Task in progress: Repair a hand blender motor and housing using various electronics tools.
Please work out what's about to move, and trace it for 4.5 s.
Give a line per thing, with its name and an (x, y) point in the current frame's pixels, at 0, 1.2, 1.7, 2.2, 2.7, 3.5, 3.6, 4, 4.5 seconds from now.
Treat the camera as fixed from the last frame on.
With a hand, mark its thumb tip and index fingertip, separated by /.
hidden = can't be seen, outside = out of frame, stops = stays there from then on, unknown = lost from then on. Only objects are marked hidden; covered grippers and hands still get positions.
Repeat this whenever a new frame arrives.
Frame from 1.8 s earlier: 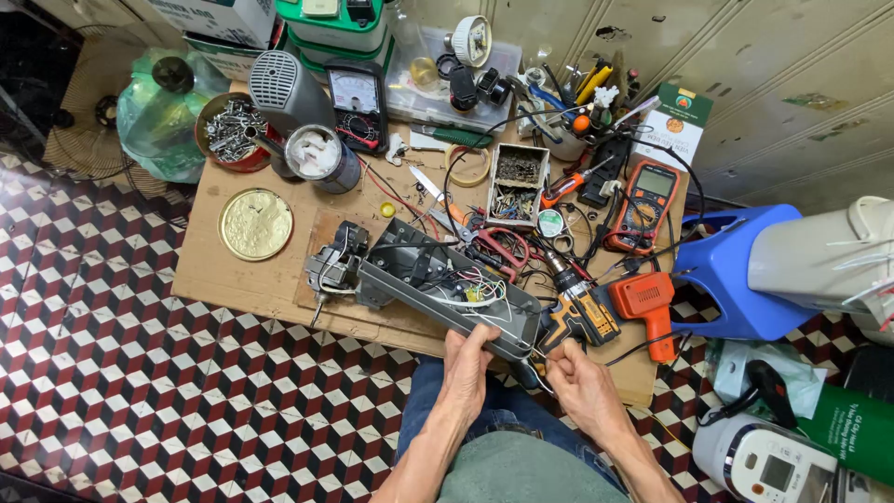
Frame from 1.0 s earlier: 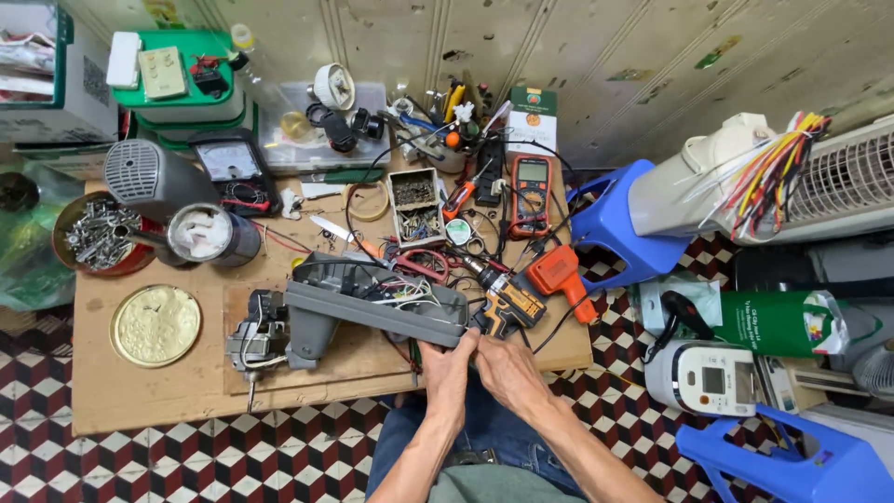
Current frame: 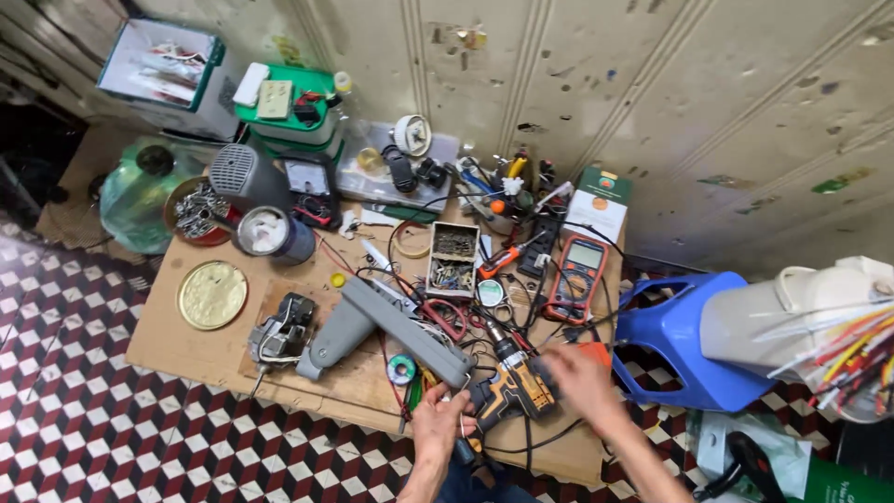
black power cord with plug: (594, 321) (672, 299) (612, 338) (629, 321) (498, 314) (463, 329) (464, 332) (453, 340) (463, 351)
orange-handled screwdriver: (499, 261) (499, 261) (499, 261) (499, 261) (499, 261) (602, 201) (577, 179) (527, 172) (525, 170)
left hand: (465, 393)/(453, 385) (628, 412)/(588, 338) (569, 344)/(596, 331) (518, 324)/(512, 299) (501, 279)/(500, 252) (478, 288)/(499, 293) (460, 302)/(483, 302) (437, 322)/(460, 322) (448, 321)/(462, 316)
right hand: (548, 358)/(548, 347) (653, 258)/(629, 267) (650, 356)/(631, 386) (653, 255)/(634, 251) (532, 355)/(530, 359) (600, 197)/(624, 175) (579, 169)/(599, 143) (535, 174)/(528, 151) (526, 189)/(517, 166)

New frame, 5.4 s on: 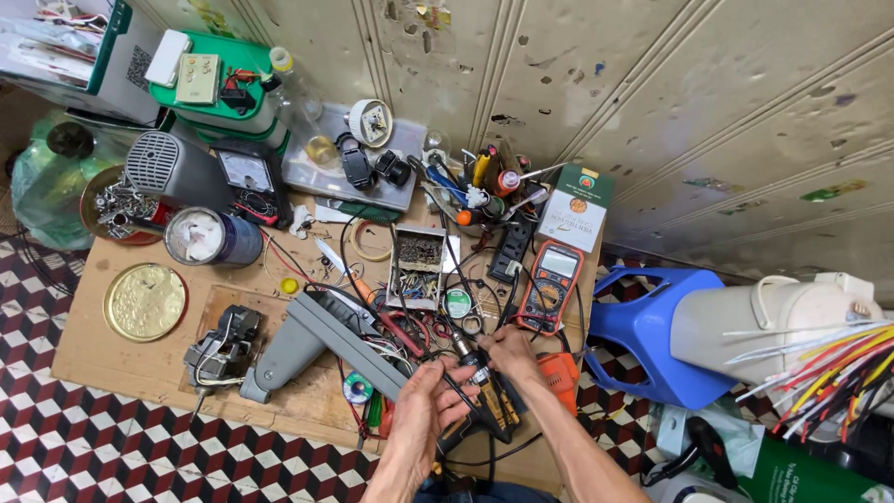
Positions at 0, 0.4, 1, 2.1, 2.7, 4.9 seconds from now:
gray plastic appliance housing: (330, 338) (330, 338) (330, 338) (344, 330) (356, 331) (345, 348)
black power cord with plug: (464, 398) (475, 406) (543, 349) (558, 297) (557, 297) hidden
left hand: (435, 362)/(454, 363) (433, 364)/(451, 363) (514, 366)/(531, 377) (407, 394)/(384, 381) (417, 395)/(390, 382) (422, 421)/(429, 394)
right hand: (481, 337)/(492, 337) (500, 350)/(506, 336) (538, 246)/(549, 241) (533, 226)/(540, 224) (536, 225)/(550, 222) unknown

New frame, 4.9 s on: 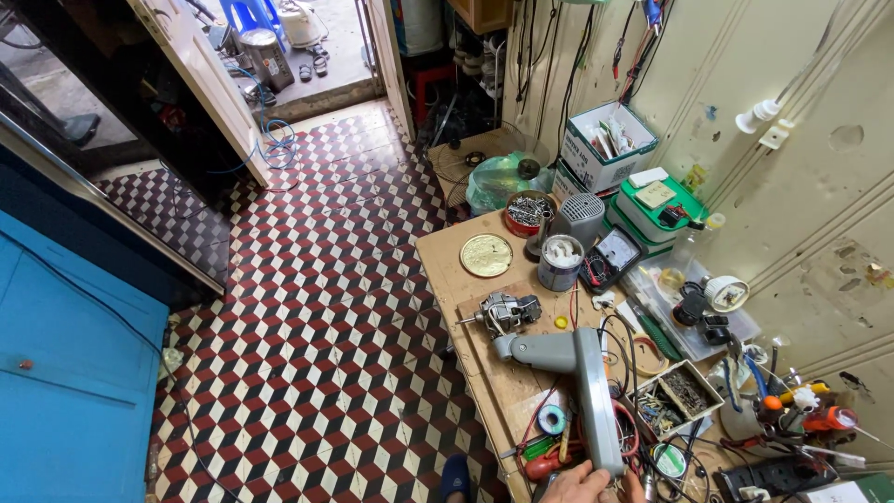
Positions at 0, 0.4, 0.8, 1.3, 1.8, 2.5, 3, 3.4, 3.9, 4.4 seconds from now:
left hand: (603, 470)/(606, 467) (595, 460)/(581, 455) (591, 466)/(584, 461) (597, 472)/(599, 489) (569, 456)/(561, 450) (592, 463)/(579, 449) (577, 473)/(560, 460) (571, 466)/(558, 455) (558, 471)/(552, 443) (570, 476)/(559, 438)

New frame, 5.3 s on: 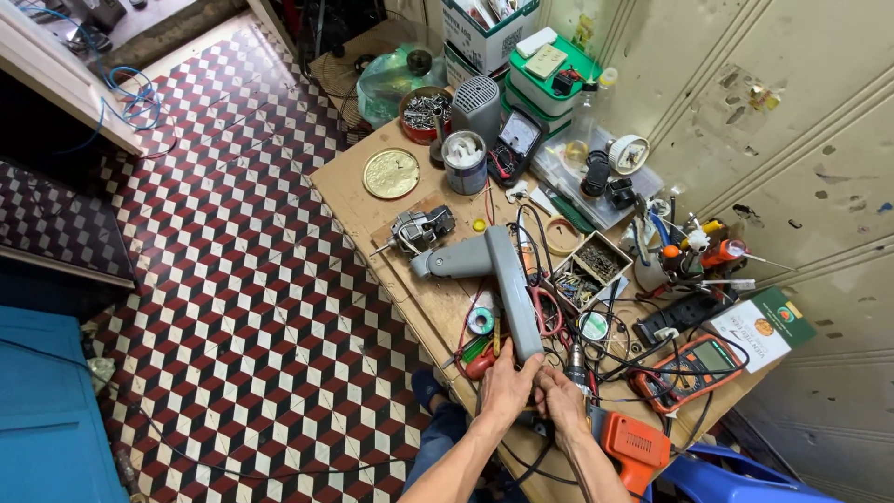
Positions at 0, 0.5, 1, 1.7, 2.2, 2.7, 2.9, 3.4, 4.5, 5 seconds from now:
left hand: (539, 356)/(507, 336) (538, 357)/(505, 336) (543, 365)/(506, 337) (532, 371)/(512, 348) (530, 374)/(524, 374) (536, 397)/(531, 394) (527, 384)/(519, 381) (526, 371)/(517, 348) (530, 364)/(513, 348) (531, 363)/(512, 347)

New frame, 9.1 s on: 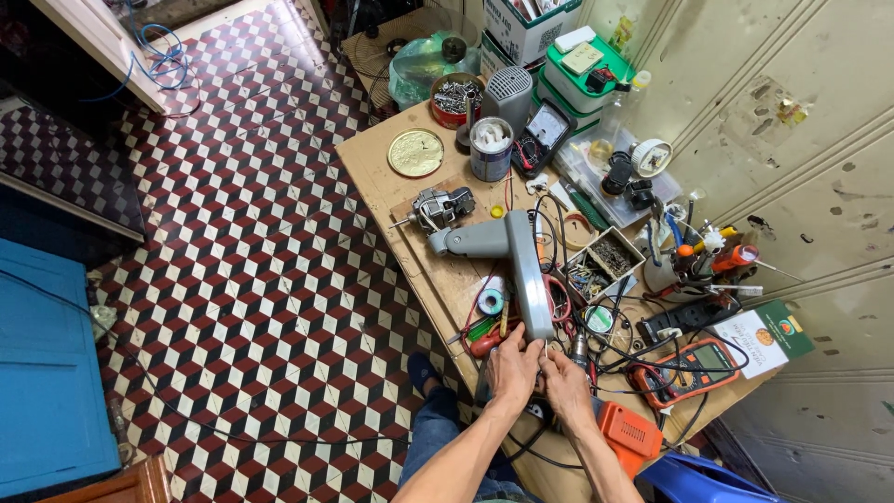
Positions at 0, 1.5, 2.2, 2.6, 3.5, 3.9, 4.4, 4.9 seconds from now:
right hand: (544, 358)/(536, 354) (544, 364)/(535, 370) (536, 367)/(527, 368) (537, 370)/(527, 366) (542, 373)/(535, 367) (544, 376)/(541, 363) (547, 382)/(536, 379) (539, 381)/(536, 365)

